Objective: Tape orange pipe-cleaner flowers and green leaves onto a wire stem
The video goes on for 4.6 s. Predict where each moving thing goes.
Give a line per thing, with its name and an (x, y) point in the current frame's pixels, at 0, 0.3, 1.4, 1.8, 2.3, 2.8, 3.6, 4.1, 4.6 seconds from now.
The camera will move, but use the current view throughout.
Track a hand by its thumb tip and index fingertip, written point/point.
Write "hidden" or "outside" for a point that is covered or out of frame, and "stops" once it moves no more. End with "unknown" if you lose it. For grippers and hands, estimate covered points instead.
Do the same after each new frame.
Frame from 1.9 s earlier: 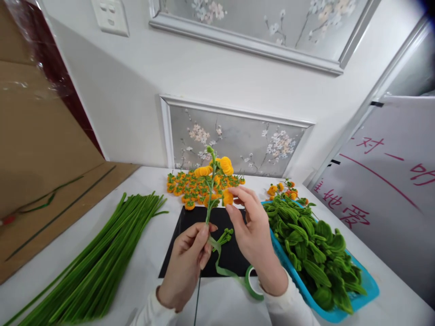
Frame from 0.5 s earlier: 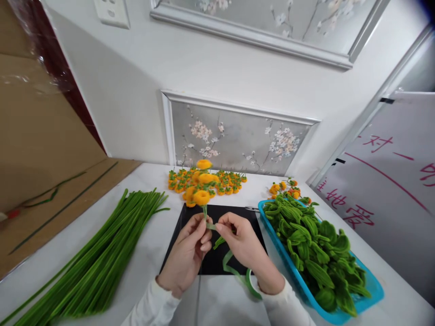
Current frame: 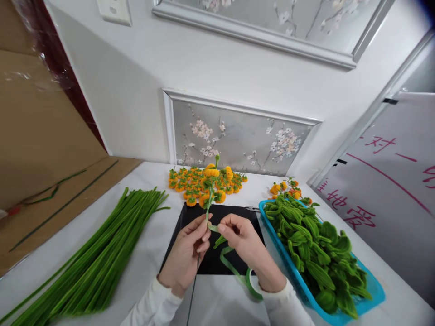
wire stem with orange flowers: (209, 201) (216, 200) (220, 202) (221, 202) (222, 204) (218, 202) (217, 203) (220, 206) (218, 199)
orange pipe-cleaner flower: hidden hidden (240, 216) (237, 208) (234, 206) (232, 212) (225, 201) (227, 207) (217, 214)
left hand: (210, 222)/(212, 217) (215, 223)/(218, 220) (216, 228)/(216, 220) (219, 231)/(218, 221) (221, 230)/(219, 219) (219, 230)/(218, 221) (219, 229)/(221, 222) (221, 231)/(223, 226) (221, 231)/(220, 223)
right hand: (219, 225)/(223, 234) (223, 218)/(217, 223) (226, 219)/(228, 222) (224, 218)/(225, 220) (222, 218)/(221, 221) (221, 219)/(219, 219) (215, 223)/(211, 222) (219, 224)/(216, 227) (220, 222)/(217, 228)

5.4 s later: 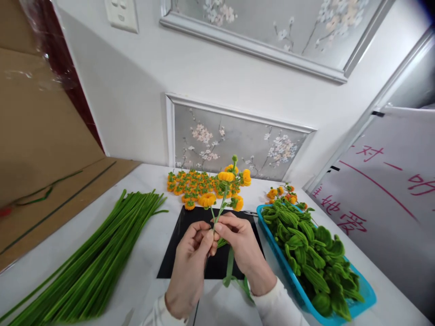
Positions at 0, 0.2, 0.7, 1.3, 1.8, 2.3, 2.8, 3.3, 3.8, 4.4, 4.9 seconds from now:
wire stem with orange flowers: (222, 206) (221, 205) (225, 204) (220, 202) (217, 204) (214, 197) (212, 205) (215, 204) (224, 203) stops
orange pipe-cleaner flower: (207, 201) (205, 200) (217, 196) (227, 192) (234, 198) (209, 207) (195, 206) (195, 207) (207, 198) (217, 185) (209, 191)
left hand: (215, 229)/(212, 230) (216, 230)/(211, 232) (222, 232)/(223, 238) (220, 233)/(222, 243) (217, 223)/(217, 234) (214, 223)/(215, 225) (211, 215)/(210, 214) (211, 218)/(208, 213) (226, 232)/(228, 240) (225, 233)/(226, 241) (224, 235)/(225, 247)
right hand: (215, 225)/(212, 231) (215, 226)/(211, 230) (220, 223)/(221, 229) (219, 217)/(218, 222) (216, 222)/(215, 227) (214, 223)/(211, 231) (213, 228)/(211, 236) (215, 227)/(212, 234) (221, 223)/(217, 227) (222, 223)/(221, 226) (223, 228)/(217, 223)

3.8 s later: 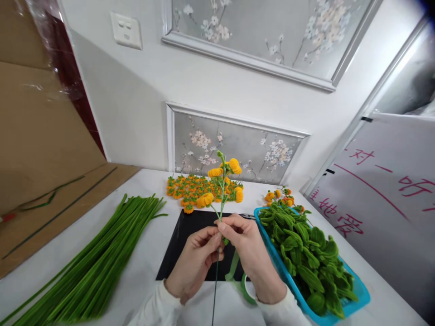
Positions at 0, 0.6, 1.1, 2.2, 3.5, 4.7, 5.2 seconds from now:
wire stem with orange flowers: (222, 205) (225, 205) (223, 206) (208, 208) (203, 210) (212, 220) (215, 221)
orange pipe-cleaner flower: (205, 200) (215, 188) (207, 193) (218, 199) (192, 203) (199, 211) (202, 210)
left hand: (223, 233)/(225, 240) (222, 233)/(224, 241) (221, 235)/(222, 247) (211, 223)/(207, 232) (205, 228)/(202, 231) (214, 240)/(210, 244) (214, 241)/(215, 249)
right hand: (219, 224)/(215, 228) (220, 223)/(218, 227) (220, 228)/(215, 224) (212, 234)/(215, 228) (283, 227)/(275, 225) (312, 227)/(310, 230) (258, 224)/(258, 220)

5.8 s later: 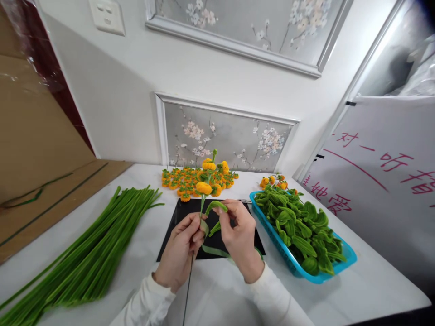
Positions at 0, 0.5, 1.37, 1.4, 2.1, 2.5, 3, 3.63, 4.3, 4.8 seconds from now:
wire stem with orange flowers: (203, 201) (199, 201) (199, 199) (199, 199) (199, 200) (197, 201) (202, 201) (208, 202) (213, 202) (211, 204)
orange pipe-cleaner flower: (203, 188) (191, 187) (194, 185) (194, 185) (198, 184) (197, 188) (210, 188) (216, 195) (219, 190) (202, 189)
green pipe-cleaner leaf: (216, 206) (211, 212) (209, 214) (208, 214) (211, 211) (211, 216) (212, 218) (216, 222) (213, 219) (212, 218)
left hand: (203, 217)/(205, 222) (199, 215)/(204, 214) (200, 217)/(202, 209) (200, 217)/(202, 209) (201, 216)/(205, 210) (201, 217)/(205, 210) (203, 219)/(207, 210) (207, 227)/(210, 214) (210, 225)/(212, 233) (206, 223)/(206, 240)
right hand: (223, 211)/(219, 213) (222, 217)/(213, 217) (213, 216)/(210, 220) (213, 216)/(210, 220) (214, 214)/(214, 218) (203, 223)/(210, 219) (205, 221)/(212, 228) (206, 227)/(207, 231) (212, 221)/(211, 225) (209, 222)/(210, 224)

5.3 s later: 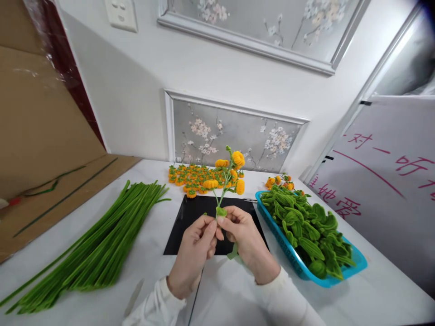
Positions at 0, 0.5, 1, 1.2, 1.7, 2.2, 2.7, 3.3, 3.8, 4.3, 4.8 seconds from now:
orange pipe-cleaner flower: (211, 185) (212, 185) (208, 184) (214, 187) (217, 185) (212, 179) (208, 171) (248, 190) (210, 171) (209, 173) (220, 177)
green pipe-cleaner leaf: (221, 212) (214, 210) (210, 207) (204, 209) (205, 205) (208, 209) (209, 206) (230, 202) (232, 210) (223, 211) (229, 203)
left hand: (217, 220)/(218, 235) (218, 221)/(219, 234) (214, 219)/(214, 238) (215, 220)/(213, 239) (213, 219)/(213, 236) (214, 221)/(211, 236) (214, 219)/(212, 239) (217, 222)/(215, 239) (213, 226)/(212, 243) (219, 221)/(217, 239) (214, 217)/(215, 240)
right hand: (218, 218)/(218, 218) (215, 218)/(215, 227) (216, 220)/(211, 221) (216, 222)/(216, 229) (216, 218)/(215, 229) (217, 220)/(213, 227) (215, 220)/(214, 228) (217, 212)/(216, 217) (217, 216)/(211, 221) stops

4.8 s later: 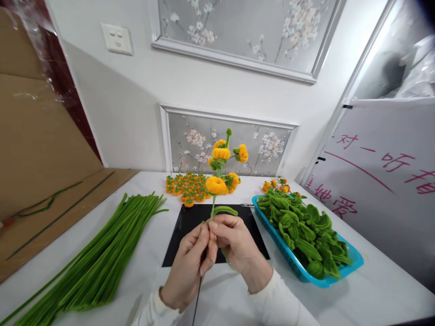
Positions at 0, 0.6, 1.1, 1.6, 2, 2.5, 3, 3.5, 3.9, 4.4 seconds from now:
wire stem with orange flowers: (213, 205) (207, 204) (202, 201) (221, 206) (218, 204) (220, 207) (226, 207) (225, 206) (228, 213) (228, 216)
orange pipe-cleaner flower: (216, 186) (214, 185) (196, 180) (209, 189) (204, 190) (208, 191) (206, 191) (208, 189) (213, 190) (212, 191)
green pipe-cleaner leaf: (225, 210) (218, 213) (214, 207) (229, 220) (230, 216) (216, 218) (219, 220) stops
left hand: (211, 224)/(213, 247) (206, 220)/(202, 226) (205, 217)/(207, 220) (223, 231)/(222, 230) (224, 236)/(225, 228) (228, 238)/(226, 230) (234, 239)/(230, 234) (230, 236)/(228, 231) (235, 243)/(233, 234) (233, 244)/(233, 235)
right hand: (210, 224)/(211, 230) (206, 226)/(203, 234) (219, 228)/(218, 237) (224, 229)/(229, 239) (228, 232)/(231, 241) (232, 235)/(224, 229) (330, 218)/(321, 212) (305, 211)/(301, 209) (300, 210)/(297, 210) (276, 222)/(273, 220)

